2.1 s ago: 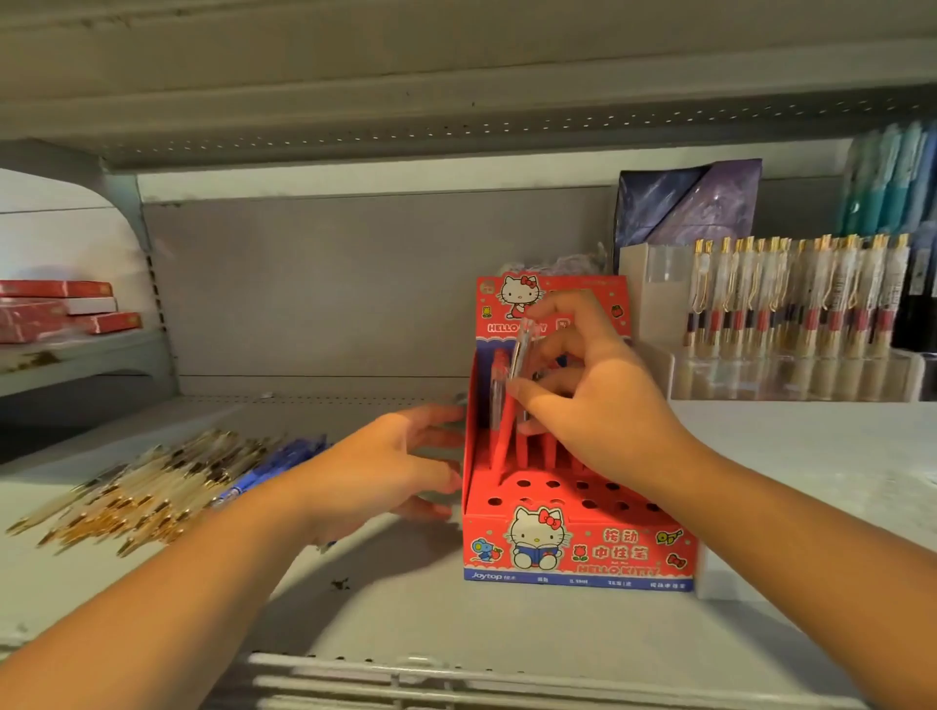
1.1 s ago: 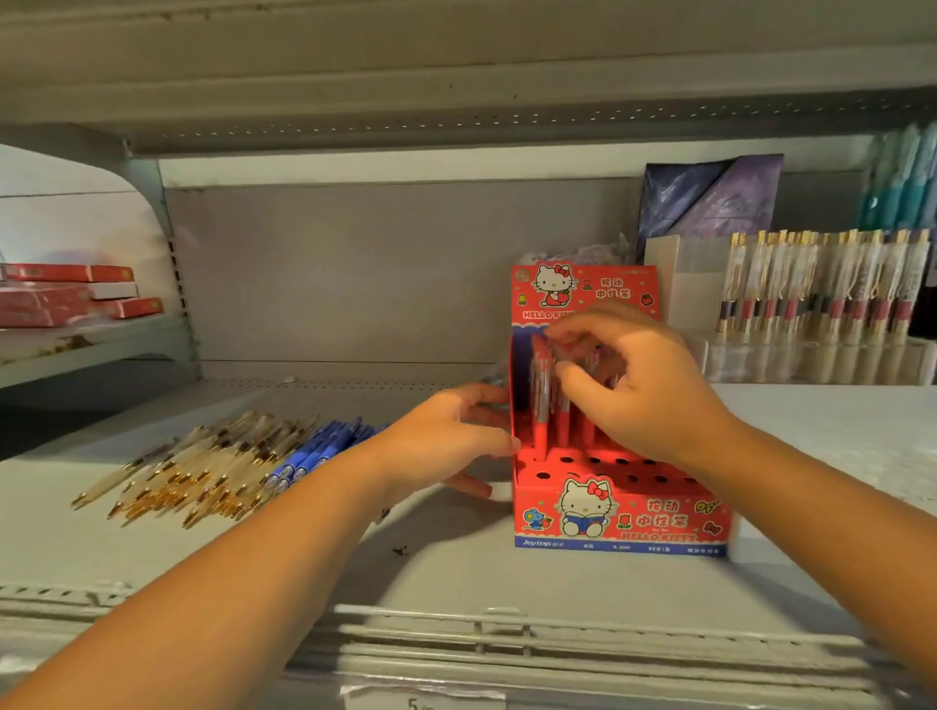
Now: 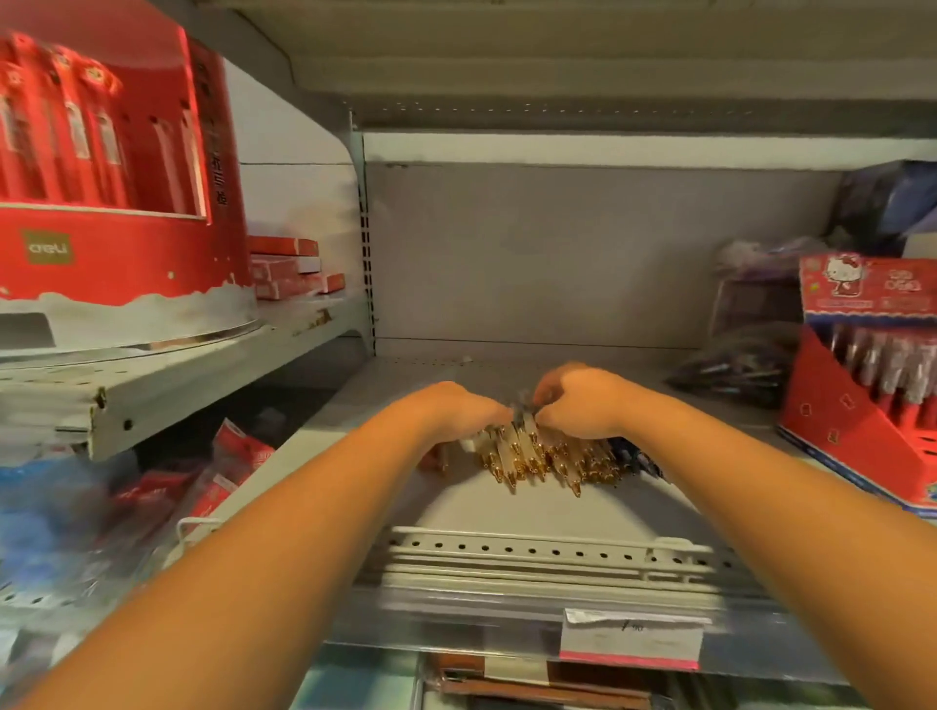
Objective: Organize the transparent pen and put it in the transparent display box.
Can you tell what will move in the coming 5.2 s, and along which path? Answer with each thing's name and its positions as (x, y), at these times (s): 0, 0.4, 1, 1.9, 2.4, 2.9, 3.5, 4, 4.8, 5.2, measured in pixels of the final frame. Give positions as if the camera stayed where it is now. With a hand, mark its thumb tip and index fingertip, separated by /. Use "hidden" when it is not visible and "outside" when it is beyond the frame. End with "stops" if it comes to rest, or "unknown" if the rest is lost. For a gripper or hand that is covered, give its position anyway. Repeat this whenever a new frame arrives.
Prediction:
bunch of transparent gold-tipped pens: (495, 447) (495, 447) (487, 447) (485, 448) (483, 457) (481, 459) (465, 456) (466, 456) (551, 329) outside
transparent gold-tipped pen: hidden hidden hidden hidden hidden hidden (548, 415) (536, 406) (715, 342) outside
left hand: (515, 414)/(477, 420) (535, 422)/(504, 444) (531, 431)/(497, 438) (499, 443)/(486, 452) (496, 453)/(483, 465) (489, 455)/(478, 462) (466, 461)/(460, 454) (501, 441)/(488, 441) (603, 322)/(579, 323) outside
right hand: (538, 418)/(531, 410) (536, 427)/(535, 417) (531, 435)/(529, 416) (531, 411)/(539, 402) (527, 404)/(540, 402) (554, 390)/(574, 402) (568, 416)/(570, 426) (552, 396)/(555, 408) (700, 342)/(692, 337) outside

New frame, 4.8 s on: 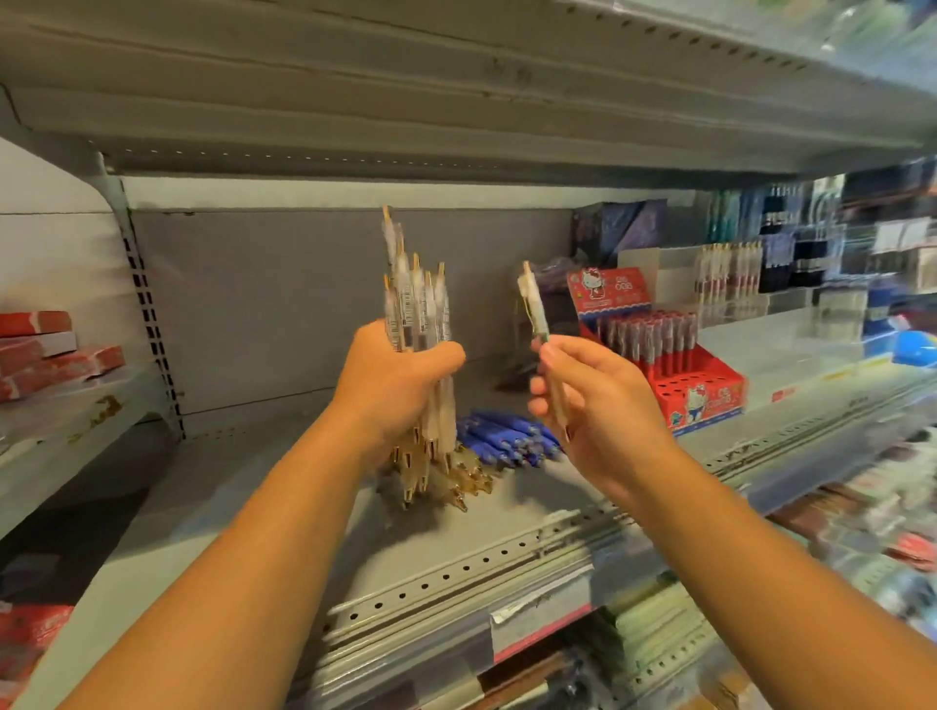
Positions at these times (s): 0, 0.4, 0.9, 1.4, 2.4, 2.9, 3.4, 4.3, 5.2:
bunch of transparent gold-tipped pens: (419, 366) (778, 381) outside (852, 311) (772, 326) (753, 331) (753, 333) (767, 338) (767, 336)
transparent gold-tipped pen: (546, 351) outside outside (923, 312) (838, 291) (777, 307) (759, 337) stops
transparent gold-tipped pen: hidden hidden hidden hidden hidden hidden hidden (773, 323) (743, 323)
left hand: (458, 351)/(439, 356) (835, 383)/(855, 373) outside (877, 319)/(883, 301) (770, 326)/(779, 315) (762, 330)/(757, 331) (760, 331)/(760, 337) (776, 326)/(776, 322) (770, 322)/(781, 322)
right hand: (532, 353)/(525, 349) (928, 374)/(901, 354) outside (904, 312)/(865, 305) (775, 302)/(794, 259) (720, 314)/(746, 279) (710, 327)/(727, 313) (766, 298)/(755, 285) (725, 308)/(737, 290)

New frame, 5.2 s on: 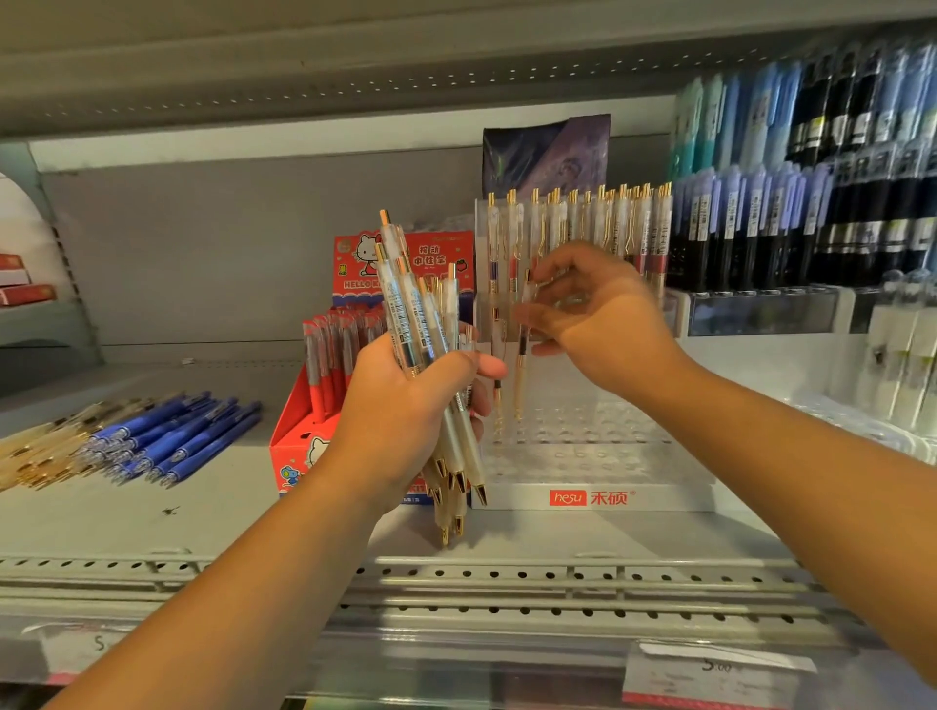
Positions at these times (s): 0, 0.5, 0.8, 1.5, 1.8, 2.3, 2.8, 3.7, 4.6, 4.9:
transparent gold-tipped pen: (523, 345) (516, 377) stops
transparent gold-tipped pen: hidden hidden hidden (486, 381) (537, 327) (542, 349) (538, 377) stops
transparent gold-tipped pen: hidden hidden hidden hidden hidden hidden hidden (485, 373) (559, 348) (555, 369)
left hand: (475, 354)/(501, 358) (469, 367)/(471, 349) (472, 364)/(480, 340) (464, 352)/(474, 325) (464, 354)/(469, 335) (465, 355)/(470, 341) (470, 358)/(477, 342) (477, 355)/(486, 330) (485, 356)/(486, 342) (488, 356)/(486, 339)
right hand: (512, 313)/(528, 281) (512, 334)/(520, 324) (509, 305)/(506, 292) (500, 321)/(494, 311) (539, 257)/(549, 242) (531, 292)/(545, 274) (523, 333)/(540, 318) (500, 315)/(491, 304) (546, 299)/(559, 283) (539, 315)/(553, 311)

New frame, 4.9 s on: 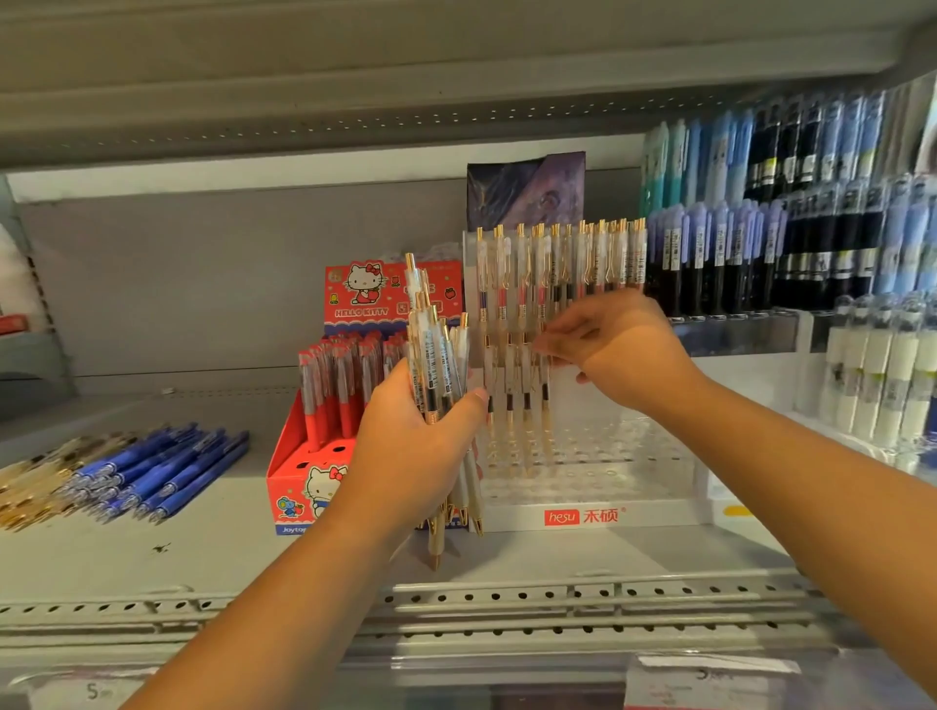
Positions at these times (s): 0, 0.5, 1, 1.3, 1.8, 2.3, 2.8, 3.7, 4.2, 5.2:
transparent gold-tipped pen: hidden hidden (478, 393) (491, 391) (570, 340) (574, 346) (565, 387) (567, 396) stops
transparent gold-tipped pen: hidden hidden hidden hidden hidden hidden hidden (462, 422) (514, 370) (587, 399)
left hand: (483, 383)/(482, 367) (486, 382)/(488, 359) (499, 390)/(501, 374) (499, 385)/(501, 381) (476, 381)/(481, 382) (480, 374)/(483, 381) (478, 372)/(481, 376) (494, 388)/(506, 357) (496, 382)/(484, 383) (477, 382)/(486, 377)
right hand: (528, 341)/(541, 337) (530, 351)/(546, 349) (497, 361)/(483, 316) (503, 348)/(504, 328) (569, 280)/(580, 264) (573, 293)/(583, 276) (546, 349)/(567, 334) (438, 378)/(439, 355) (514, 327)/(516, 319) (576, 357)/(593, 347)

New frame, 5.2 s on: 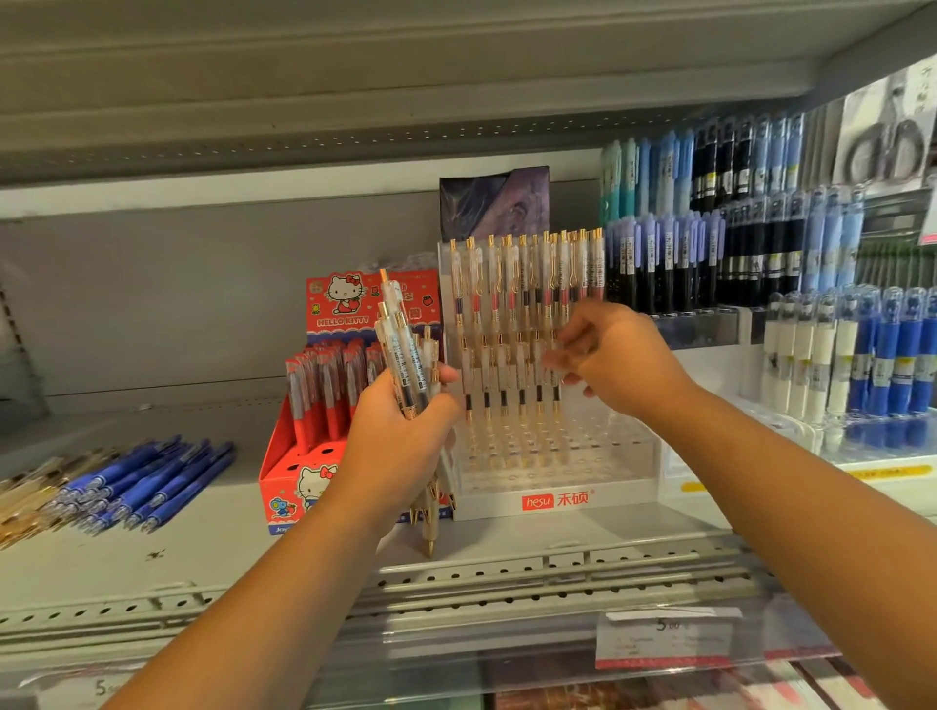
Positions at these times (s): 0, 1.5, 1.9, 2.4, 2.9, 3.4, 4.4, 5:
bunch of transparent gold-tipped pens: (416, 410) (415, 412) (418, 411) (425, 408) (430, 411) (434, 416) (428, 415) (437, 420)
transparent gold-tipped pen: hidden (506, 381) (601, 349) (576, 383) (573, 391) (576, 392) stops
transparent gold-tipped pen: hidden hidden hidden hidden hidden hidden (618, 334) (603, 360)
transparent gold-tipped pen: hidden hidden hidden hidden hidden hidden (450, 359) (489, 383)
left hand: (455, 380)/(464, 376) (446, 371)/(458, 406) (456, 374)/(461, 415) (457, 381)/(458, 399) (465, 385)/(463, 408) (475, 390)/(479, 391) (464, 373)/(462, 422) (470, 378)/(476, 377)
right hand: (546, 355)/(561, 346) (547, 309)/(539, 314) (631, 286)/(633, 289) (572, 326)/(579, 326) (566, 339)/(565, 342) (504, 357)/(495, 340) (650, 286)/(647, 269) (619, 314)/(623, 302)

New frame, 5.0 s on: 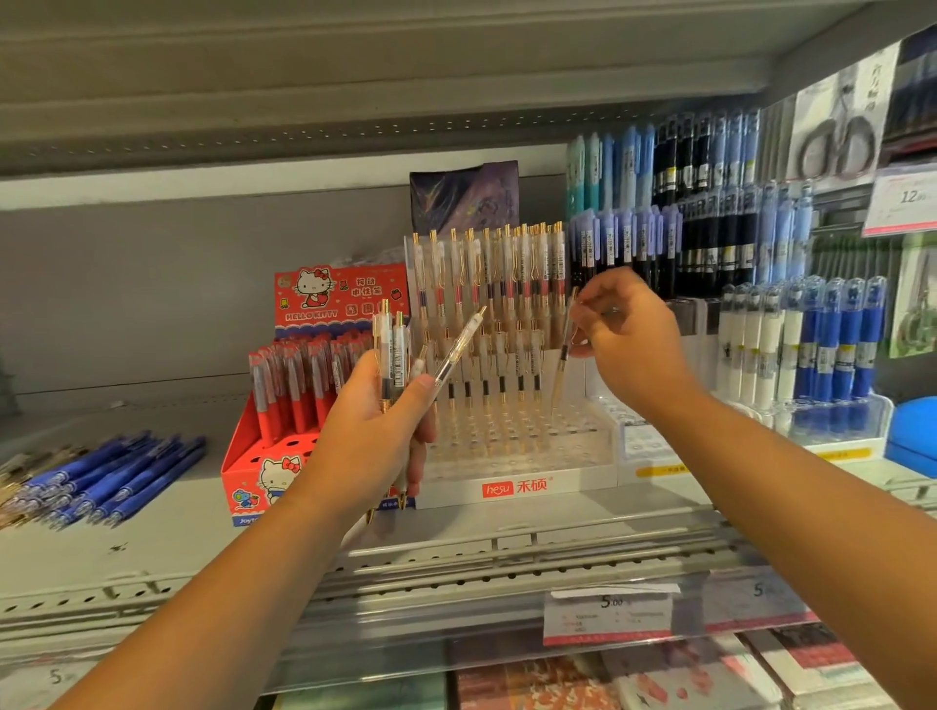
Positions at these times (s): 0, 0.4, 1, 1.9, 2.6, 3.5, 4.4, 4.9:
bunch of transparent gold-tipped pens: (392, 410) (403, 413) (416, 413) (400, 418) (384, 412) (377, 400) (356, 391) (370, 392)
transparent gold-tipped pen: (564, 351) (553, 379) (553, 379) (554, 380) (554, 380) hidden hidden hidden
transparent gold-tipped pen: (444, 373) (449, 377) (471, 380) (584, 330) (570, 370) hidden hidden hidden
transparent gold-tipped pen: hidden hidden hidden hidden hidden hidden (440, 351) (436, 370)
left hand: (426, 369)/(430, 367) (434, 379)/(441, 375) (453, 386)/(458, 388) (436, 376)/(442, 386) (413, 363)/(421, 358) (409, 348)/(419, 341) (374, 334)/(387, 341) (380, 349)/(394, 359)
right hand: (577, 306)/(579, 294) (578, 347)/(553, 328) (510, 362)/(504, 313) (614, 287)/(616, 259) (588, 333)/(570, 314) (477, 361)/(475, 352) (445, 318)/(455, 280) (442, 344)/(439, 308)

